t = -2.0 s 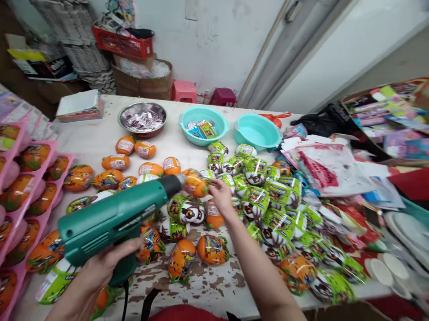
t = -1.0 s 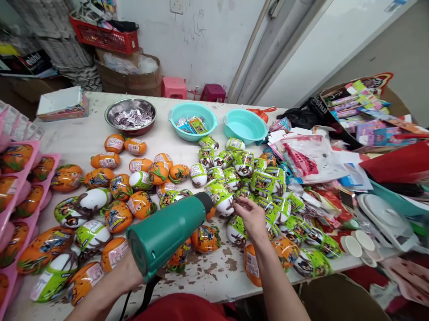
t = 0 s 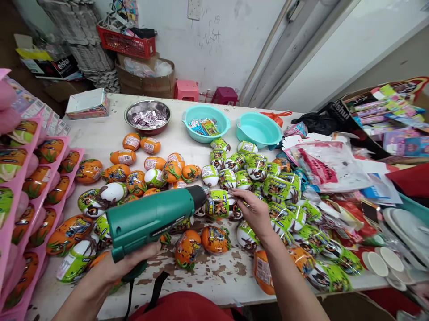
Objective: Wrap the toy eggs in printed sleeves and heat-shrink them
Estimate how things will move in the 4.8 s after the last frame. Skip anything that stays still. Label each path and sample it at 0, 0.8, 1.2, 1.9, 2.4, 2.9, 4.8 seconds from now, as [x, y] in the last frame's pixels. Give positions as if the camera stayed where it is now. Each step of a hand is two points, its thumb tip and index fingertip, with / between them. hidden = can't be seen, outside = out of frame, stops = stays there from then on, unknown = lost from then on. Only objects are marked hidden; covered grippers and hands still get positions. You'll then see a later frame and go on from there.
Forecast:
green heat gun: [153, 218] [74, 238] [143, 226] [254, 286] [245, 278] hidden [214, 212]
white toy egg with green sleeve: [221, 204] [173, 187] [156, 195] stops
orange toy egg: [264, 270] [264, 270] [264, 270] [269, 269] [272, 272] [252, 269] [173, 173]
left hand: [156, 244]/[157, 239] [111, 243]/[108, 247] [156, 248]/[152, 240] [249, 295]/[255, 284] [250, 297]/[250, 289] unknown
right hand: [239, 199]/[231, 195] [188, 192]/[184, 184] [241, 230]/[240, 221] [277, 302]/[282, 290] [278, 284]/[279, 274] [251, 295]/[261, 282] [246, 219]/[248, 210]

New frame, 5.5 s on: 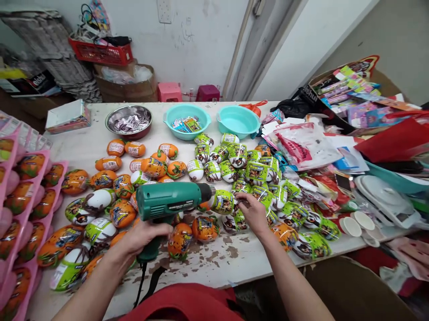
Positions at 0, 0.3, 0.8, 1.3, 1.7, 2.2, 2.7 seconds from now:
green heat gun: [165, 203] [153, 204] [146, 217] [94, 217] [172, 175] [177, 189] [157, 208]
white toy egg with green sleeve: [223, 202] [220, 198] [208, 187] [161, 169] hidden hidden hidden
right hand: [239, 201]/[235, 197] [228, 205]/[231, 199] [216, 196]/[219, 191] [176, 175]/[176, 168] [218, 181]/[216, 173] [226, 180]/[225, 176] [211, 184]/[211, 184]

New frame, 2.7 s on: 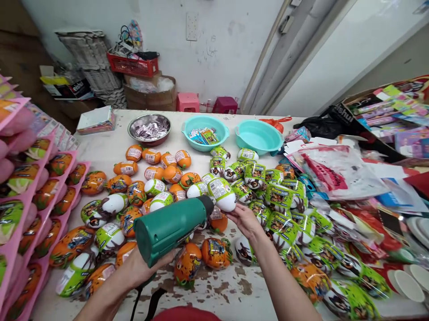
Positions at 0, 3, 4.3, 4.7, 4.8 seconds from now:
green heat gun: [171, 227] [150, 239] [129, 225] [230, 260] [238, 257]
white toy egg with green sleeve: hidden [224, 215] [143, 169] [137, 168] [137, 168]
left hand: [173, 251]/[170, 250] [149, 267]/[151, 262] [145, 248]/[144, 242] [223, 281]/[226, 275] [230, 276]/[232, 272]
right hand: [229, 206]/[227, 204] [242, 217]/[235, 208] [245, 216]/[250, 208] [275, 282]/[279, 278] [267, 284]/[271, 282]

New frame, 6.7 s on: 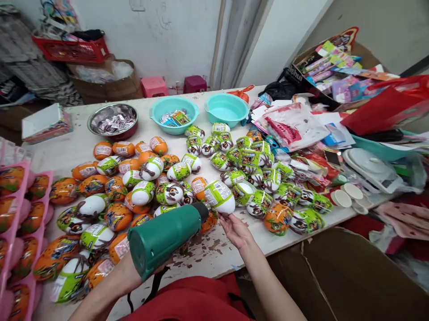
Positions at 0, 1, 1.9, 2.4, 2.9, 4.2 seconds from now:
green heat gun: [166, 236] [197, 214] [235, 190] [236, 191] [229, 156] [163, 221]
white toy egg with green sleeve: [219, 196] [177, 173] stops
white toy egg with green sleeve: [244, 192] [244, 192] [244, 192] [244, 192] [245, 194] [230, 201]
left hand: [168, 262]/[166, 252] [198, 231]/[198, 226] [233, 208]/[231, 207] [235, 208]/[232, 208] [236, 175]/[234, 175] [172, 252]/[171, 248]
right hand: [223, 210]/[224, 211] [245, 211]/[247, 208] [237, 211]/[239, 210] [237, 209]/[240, 210] [239, 207]/[240, 209] [235, 208]/[236, 207]

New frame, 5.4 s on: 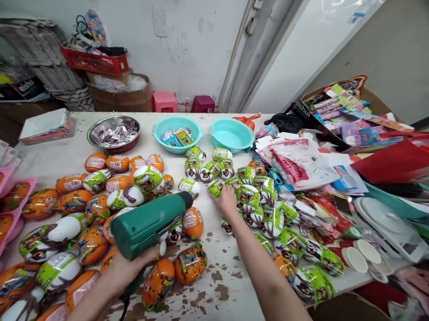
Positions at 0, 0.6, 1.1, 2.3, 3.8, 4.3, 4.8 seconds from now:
green heat gun: hidden [187, 219] [165, 216] [130, 216] [136, 198] [122, 214] [102, 236]
white toy egg with green sleeve: [217, 189] [211, 201] [217, 209] [195, 182] [174, 200] hidden hidden
white toy egg with green sleeve: [210, 171] [210, 171] [210, 171] [210, 171] [197, 167] [195, 178] [192, 197]
right hand: [215, 196]/[221, 185] [223, 207]/[218, 198] [232, 205]/[227, 200] [205, 188]/[208, 183] [207, 169]/[207, 166] [203, 182]/[206, 181] [204, 191]/[202, 189]

